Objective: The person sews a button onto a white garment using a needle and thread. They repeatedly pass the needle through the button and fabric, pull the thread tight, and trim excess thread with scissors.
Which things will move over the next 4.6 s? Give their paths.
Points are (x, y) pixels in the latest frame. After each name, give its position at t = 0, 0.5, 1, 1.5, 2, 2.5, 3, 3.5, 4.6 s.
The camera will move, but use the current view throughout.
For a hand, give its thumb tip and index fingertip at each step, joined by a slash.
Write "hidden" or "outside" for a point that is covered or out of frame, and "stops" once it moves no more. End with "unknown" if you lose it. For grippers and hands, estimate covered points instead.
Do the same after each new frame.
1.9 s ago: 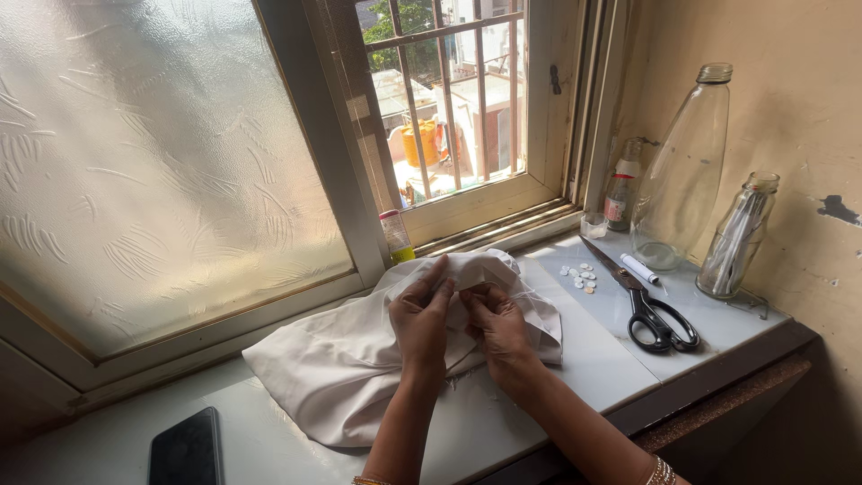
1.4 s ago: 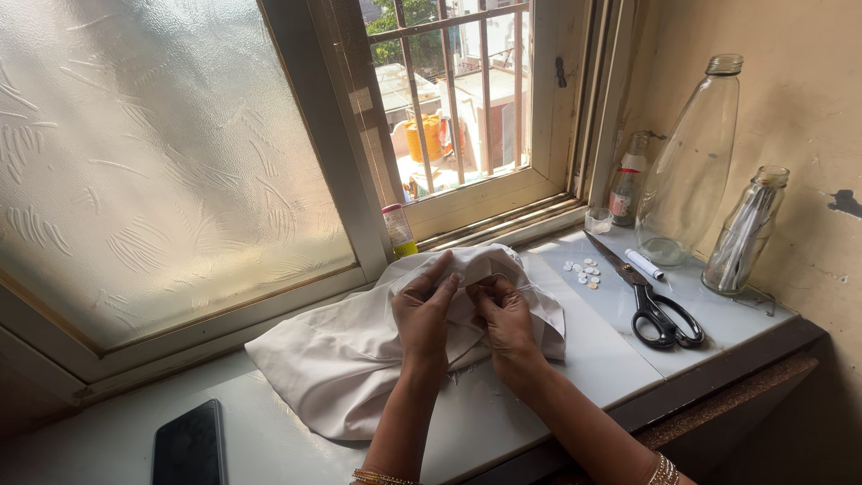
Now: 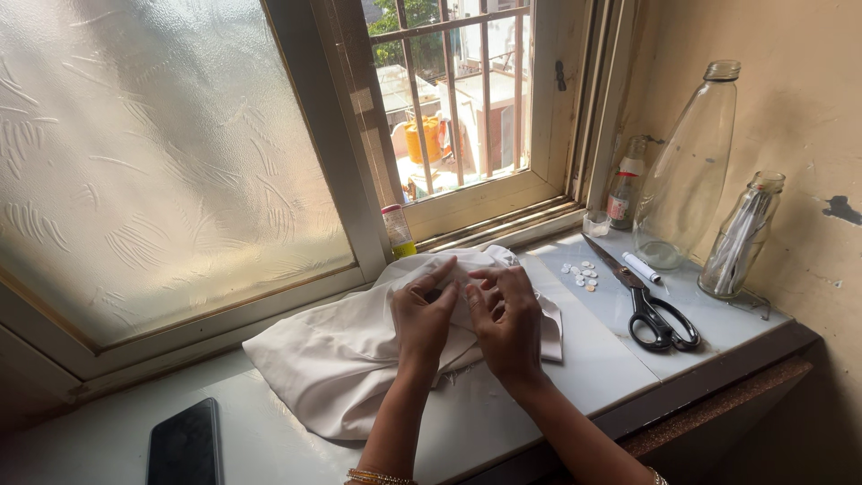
needle with white thread: (467, 278) (466, 281) (641, 184) (646, 158) (458, 284) (463, 285) (471, 275) (469, 276) hidden
left hand: (457, 283)/(452, 256) (458, 287)/(454, 259) (436, 283)/(427, 258) (426, 281)/(427, 252) (457, 294)/(451, 250) (461, 291)/(463, 248) (461, 297)/(469, 254) (472, 294)/(482, 257) (473, 284)/(475, 243)
right hand: (471, 288)/(474, 278) (471, 286)/(474, 283) (673, 179)/(685, 184) (659, 157)/(671, 156) (475, 288)/(468, 279) (481, 294)/(473, 283) (485, 288)/(480, 271) (478, 292)/(476, 273) (473, 299)/(484, 301)

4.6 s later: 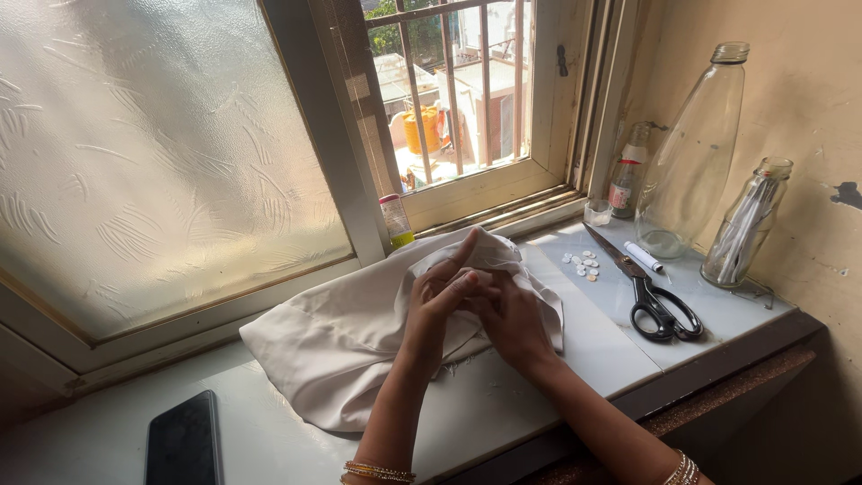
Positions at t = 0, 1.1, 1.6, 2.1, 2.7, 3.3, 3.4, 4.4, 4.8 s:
needle with white thread: hidden (501, 259) (645, 216) (674, 198) (444, 349) (478, 273) (487, 271) stops
left hand: (474, 276)/(475, 234) (415, 254)/(409, 217) (441, 267)/(419, 221) (434, 265)/(412, 229) (426, 280)/(425, 230) (457, 270)/(458, 257) (460, 268)/(462, 267) (456, 263)/(464, 259) (474, 275)/(476, 268)
right hand: (473, 291)/(485, 294) (504, 264)/(507, 266) (682, 214)/(684, 217) (766, 172)/(766, 175) (442, 349)/(445, 348) (485, 282)/(487, 275) (494, 276)/(497, 270) stops

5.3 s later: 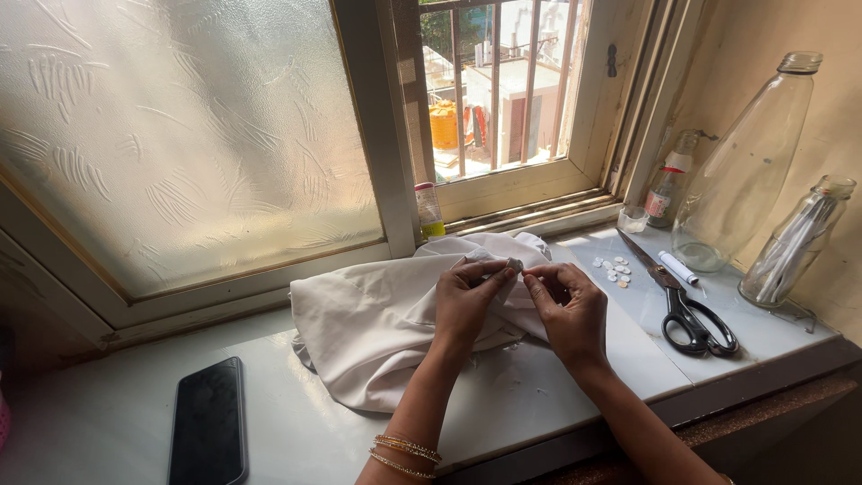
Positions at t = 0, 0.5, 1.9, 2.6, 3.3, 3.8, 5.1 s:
needle with white thread: (523, 271) (524, 272) (528, 281) (527, 279) (726, 188) (524, 262) (629, 282)
left hand: (511, 271)/(510, 263) (513, 274)/(517, 263) (520, 294)/(520, 292) (518, 288)/(518, 283) (471, 262)/(470, 256) (478, 262)/(475, 255) (477, 265)/(471, 263)
right hand: (528, 278)/(530, 274) (529, 277)/(527, 273) (537, 273)/(551, 242) (534, 278)/(538, 276) (809, 180)/(793, 182) (538, 272)/(532, 257) (632, 289)/(640, 275)

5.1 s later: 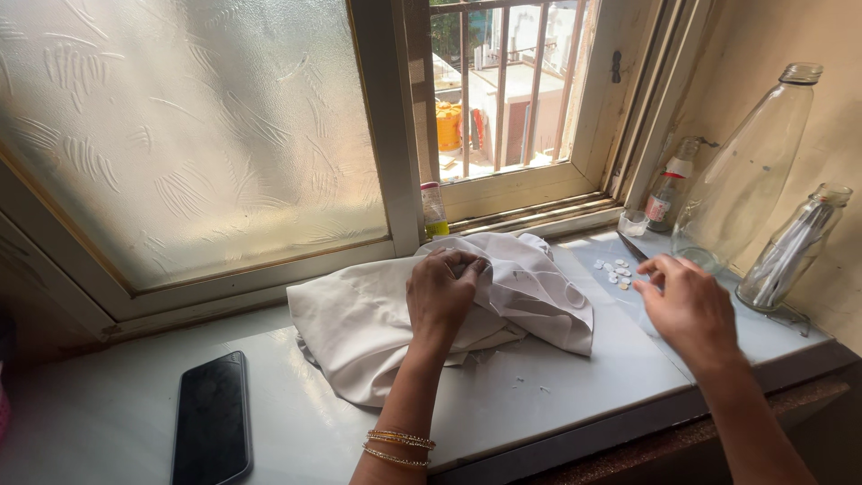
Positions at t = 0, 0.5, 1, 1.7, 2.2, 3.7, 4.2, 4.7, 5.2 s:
black-handled scissors: (644, 259) (671, 295) (644, 284) (534, 374) (539, 365) (527, 334) (530, 335) (698, 299) (686, 293)
needle with white thread: (633, 282) (651, 313) stops
left hand: (482, 263)/(476, 261) (466, 253)/(469, 258) (461, 249)/(451, 251) (466, 252)/(454, 252) (471, 245)/(465, 224) (484, 248)/(465, 235) (478, 245)/(461, 237) (480, 242)/(478, 260) (483, 244)/(478, 258)
right hand: (634, 289)/(641, 275) (672, 326)/(680, 284) (623, 313)/(644, 267) (541, 429)/(541, 370) (543, 410)/(543, 361) (517, 368)/(523, 322) (532, 361)/(529, 320) (683, 333)/(695, 292) (689, 337)/(691, 287)

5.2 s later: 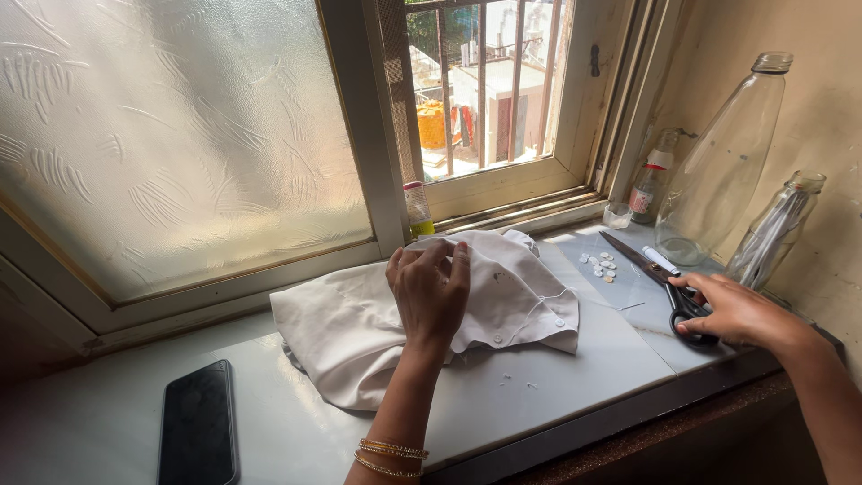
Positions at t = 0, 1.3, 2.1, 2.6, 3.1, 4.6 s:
needle with white thread: (630, 306) (522, 287) (452, 265) (467, 252) (476, 250) (473, 262)
left hand: (462, 245)/(459, 260) (520, 294)/(521, 288) (448, 260)/(449, 259) (463, 252)/(464, 256) (467, 253)/(465, 256) (468, 259)/(461, 272)
right hand: (673, 329)/(673, 279) (529, 299)/(534, 284) (580, 405)/(545, 390) (541, 296)/(529, 278) (596, 408)/(579, 394) (597, 336)/(580, 299)

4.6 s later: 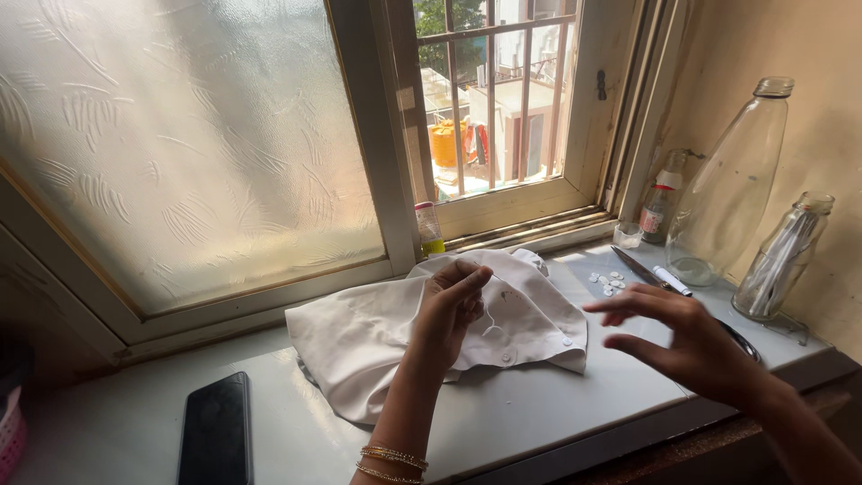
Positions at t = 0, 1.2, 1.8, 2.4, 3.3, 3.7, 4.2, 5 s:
needle with white thread: (489, 273) (399, 252) (458, 255) (496, 273) (508, 280) (494, 286) (492, 284) (456, 258)
left hand: (484, 270)/(477, 283) (378, 252)/(371, 255) (440, 249)/(427, 221) (487, 268)/(469, 238) (515, 293)/(510, 287) (488, 284)/(485, 281) (479, 281)/(479, 277) (315, 243)/(318, 250)
right hand: (616, 352)/(598, 313) (657, 224)/(682, 215) (567, 235)/(572, 230) (506, 280)/(504, 259) (512, 270)/(502, 261) (493, 290)/(511, 295) (498, 293)/(525, 294) (573, 246)/(570, 230)

